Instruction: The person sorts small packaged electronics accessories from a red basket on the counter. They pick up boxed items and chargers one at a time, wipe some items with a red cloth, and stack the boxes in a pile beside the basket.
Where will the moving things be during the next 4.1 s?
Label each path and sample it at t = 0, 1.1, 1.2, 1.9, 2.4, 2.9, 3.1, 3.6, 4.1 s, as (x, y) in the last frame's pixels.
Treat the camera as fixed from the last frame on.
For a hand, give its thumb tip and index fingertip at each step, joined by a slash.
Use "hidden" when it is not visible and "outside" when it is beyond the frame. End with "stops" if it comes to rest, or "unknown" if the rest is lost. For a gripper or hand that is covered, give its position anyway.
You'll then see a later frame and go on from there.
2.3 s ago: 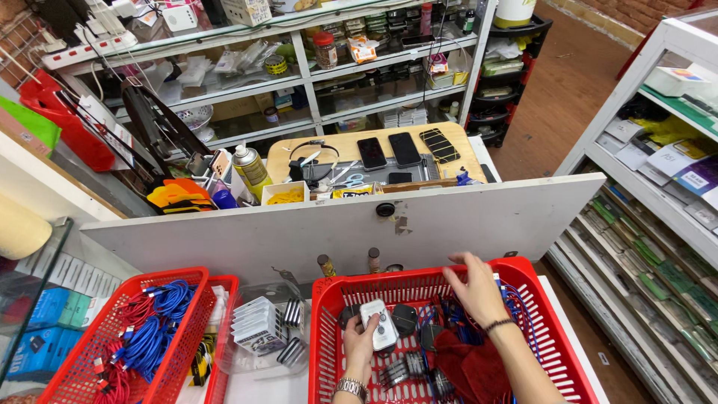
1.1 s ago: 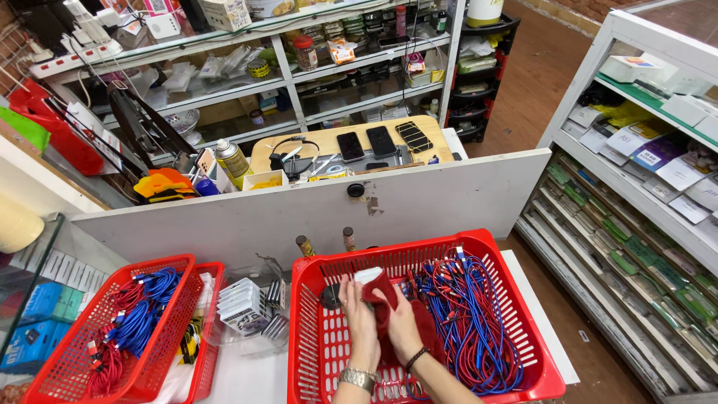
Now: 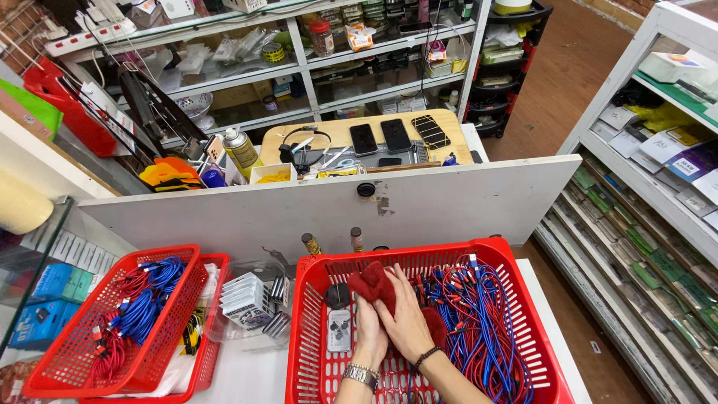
dark red cloth: (384, 294) (443, 296) (444, 296) (394, 277) (395, 282) (429, 302) (429, 305) (400, 282) (407, 298)
white lens protector case: (339, 330) (343, 327) (346, 324) (380, 288) (371, 292) (364, 310) (357, 320) (357, 320) hidden
white lens protector case: hidden hidden hidden (333, 336) (333, 336) (333, 336) (333, 336) (384, 298) (344, 292)
left hand: (357, 279)/(378, 266) (331, 310)/(320, 292) (352, 291)/(334, 283) (376, 279)/(388, 271) (367, 282)/(368, 280) (364, 301)/(333, 283) (371, 301)/(347, 286) (377, 282)/(385, 275) (343, 279)/(349, 275)
right hand: (375, 301)/(388, 269) (437, 260)/(435, 257) (434, 263)/(433, 260) (392, 274)/(399, 254) (382, 270)/(384, 266) (413, 266)/(418, 263) (418, 270)/(424, 264) (397, 265)/(404, 255) (396, 277)/(407, 269)

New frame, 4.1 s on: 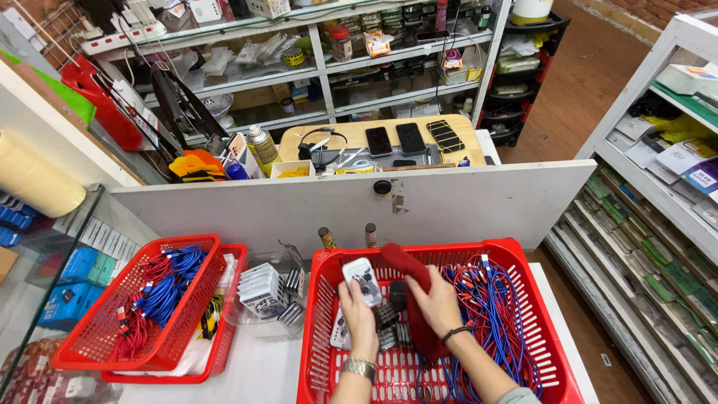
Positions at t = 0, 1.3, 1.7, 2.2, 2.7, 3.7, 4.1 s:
dark red cloth: (417, 297) (435, 314) stops
stack of white lens protector cases: hidden (359, 298) (352, 283) (352, 271) (355, 270) (334, 300) (309, 300)
thin rubber band: hidden hidden hidden hidden (390, 201) (368, 253) (323, 296)
left hand: (357, 274)/(362, 271) (362, 294)/(348, 281) (357, 285)/(333, 263) (359, 272)/(348, 269) (347, 262)/(349, 253) (330, 293)/(341, 281) (314, 292)/(315, 278)
right hand: (408, 275)/(419, 268) (357, 308)/(360, 288) (358, 286)/(358, 259) (360, 274)/(356, 250) (384, 193)/(389, 196) (400, 225)/(384, 231) (389, 271)/(402, 292)

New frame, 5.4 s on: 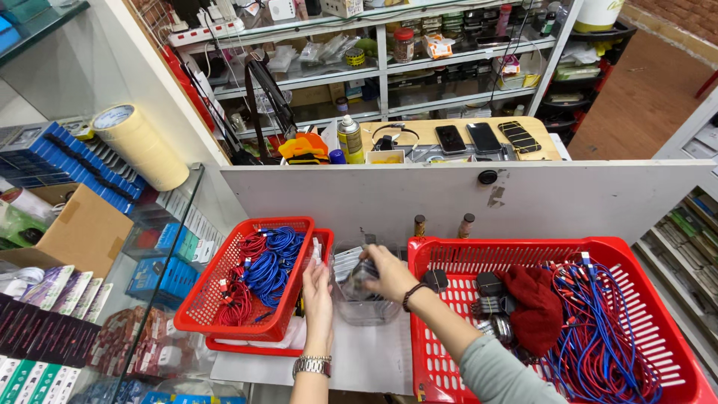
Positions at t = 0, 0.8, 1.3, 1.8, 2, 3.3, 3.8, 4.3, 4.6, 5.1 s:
dark red cloth: (534, 309) (534, 309) (527, 308) (523, 299) (541, 297) (541, 297) (541, 297) (521, 298) (541, 289) (494, 281)
stack of small black lens protector cases: (489, 306) (489, 306) (465, 325) (487, 301) (481, 295) (440, 278) (454, 298) (444, 321) stops
thin rubber band: hidden hidden hidden (479, 293) (472, 286) (473, 197) hidden hidden hidden hidden
left hand: (325, 263)/(318, 252) (451, 277)/(447, 270) (472, 330)/(452, 315) (483, 305)/(473, 289) (475, 299)/(466, 286) (441, 288)/(426, 270) (442, 312)/(433, 282) (446, 304)/(433, 295) (437, 299)/(426, 291) (464, 283)/(473, 276)
right hand: (362, 283)/(361, 251) (494, 260)/(509, 240) (527, 305)/(526, 279) (511, 269)/(517, 256) (489, 292)/(489, 282) (467, 201)/(485, 182) (452, 292)/(448, 279) (518, 314)/(520, 273) (549, 285)/(547, 263) (488, 266)/(494, 259)

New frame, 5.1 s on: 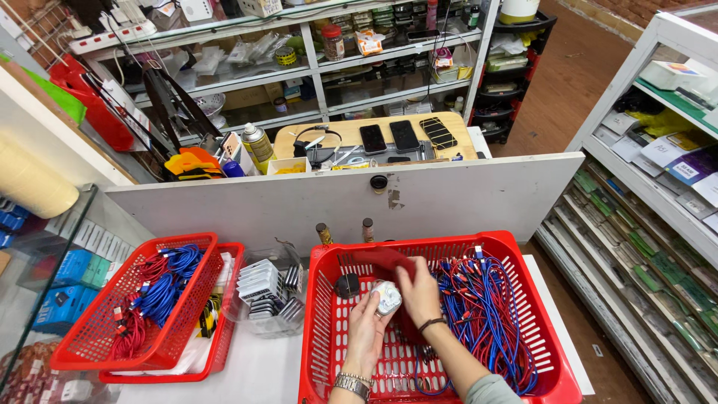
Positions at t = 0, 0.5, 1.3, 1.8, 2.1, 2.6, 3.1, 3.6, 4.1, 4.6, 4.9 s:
dark red cloth: (398, 281) (408, 334) (432, 311) (427, 303) (366, 288) (394, 330) (438, 306) (434, 306) (376, 299) (407, 298) (439, 298)
small square lens protector case: (386, 297) (360, 288) (364, 350) (364, 350) hidden hidden hidden hidden hidden hidden hidden
left hand: (374, 284)/(385, 276) (354, 278)/(364, 271) (353, 300)/(337, 277) (356, 305)/(351, 293) (368, 285)/(383, 273) (370, 277)/(370, 270) (364, 326)/(353, 303) (370, 323)/(361, 289) (367, 276)/(372, 267) (388, 281)/(388, 271) (376, 313)/(373, 305)
right hand: (401, 264)/(410, 256) (396, 288)/(396, 295) (417, 270)/(416, 264) (410, 274)/(416, 263) (376, 293)/(378, 273) (384, 285)/(385, 283) (426, 265)/(432, 266) (420, 269)/(426, 267) (368, 298)/(368, 273) (397, 262)/(402, 255) (425, 256)/(429, 250)

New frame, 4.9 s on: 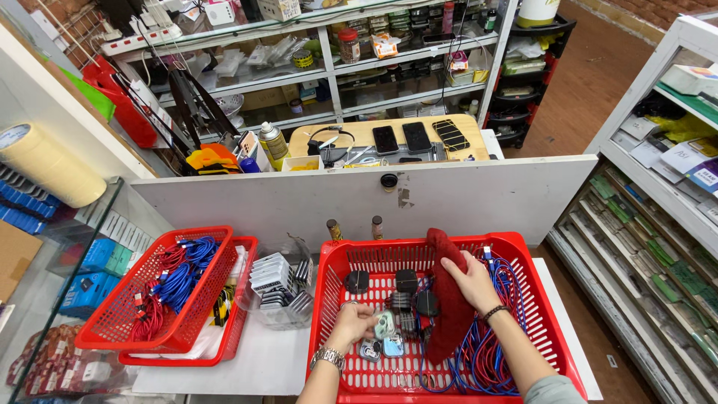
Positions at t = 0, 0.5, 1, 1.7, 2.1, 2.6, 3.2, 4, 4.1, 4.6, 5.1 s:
dark red cloth: (449, 297) (447, 294) (387, 273) (446, 274) (457, 287) (427, 311) stops
stack of small black lens protector cases: hidden hidden hidden hidden hidden hidden (350, 309) (359, 296) (355, 296) (343, 303) (356, 306)
left hand: (386, 311)/(383, 303) (356, 313)/(357, 284) (384, 272)/(395, 268) (386, 324)/(380, 313) (380, 306)/(367, 296) (384, 329)/(365, 309) (357, 293)/(360, 283) (339, 284)/(356, 271) (342, 278)/(357, 270) (327, 286)/(342, 275) (343, 281)/(361, 276)
right hand: (436, 255)/(440, 250) (436, 270)/(437, 266) (391, 290)/(396, 263) (443, 247)/(448, 235) (449, 268)/(456, 256) (391, 347)/(394, 326) (375, 295)/(372, 290) (354, 309)/(359, 280) (363, 293)/(366, 274) (369, 368)/(364, 325) (359, 302)/(356, 286)

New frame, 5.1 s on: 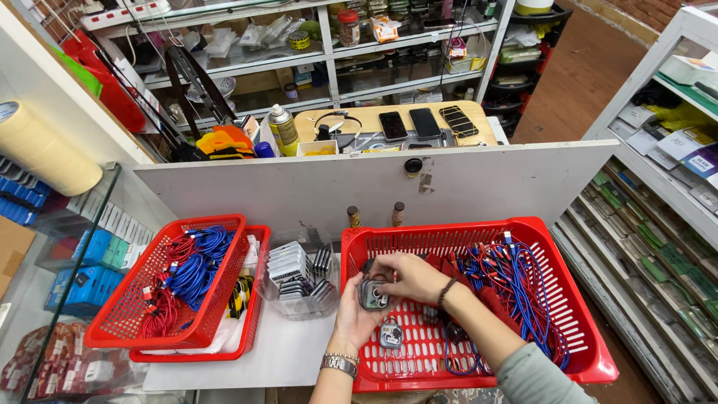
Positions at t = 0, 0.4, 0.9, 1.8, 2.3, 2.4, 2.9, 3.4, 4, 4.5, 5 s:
stack of small black lens protector cases: (374, 294) (349, 286) (377, 282) (386, 239) (340, 233) (349, 232) (379, 225) (374, 228) (369, 233) (350, 240) (363, 266)
thin rubber band: hidden hidden hidden hidden hidden hidden (403, 188) (408, 188) (408, 185) (360, 219) (378, 235)
left hand: (358, 269)/(377, 264) (330, 264)/(351, 261) (359, 259)/(378, 257) (390, 239)/(373, 222) (342, 238)/(321, 214) (350, 235)/(332, 213) (375, 222)/(377, 216) (369, 225)/(373, 220) (364, 230)/(368, 225) (341, 244)/(349, 230) (353, 266)/(359, 253)
right hand: (378, 290)/(374, 273) (387, 348)/(375, 313) (385, 294)/(373, 260) (392, 252)/(390, 223) (344, 244)/(344, 219) (352, 241)/(352, 220) (402, 179)/(405, 180) (411, 177)/(414, 178) (413, 175)/(417, 177) (368, 216)/(370, 196) (396, 214)/(385, 222)

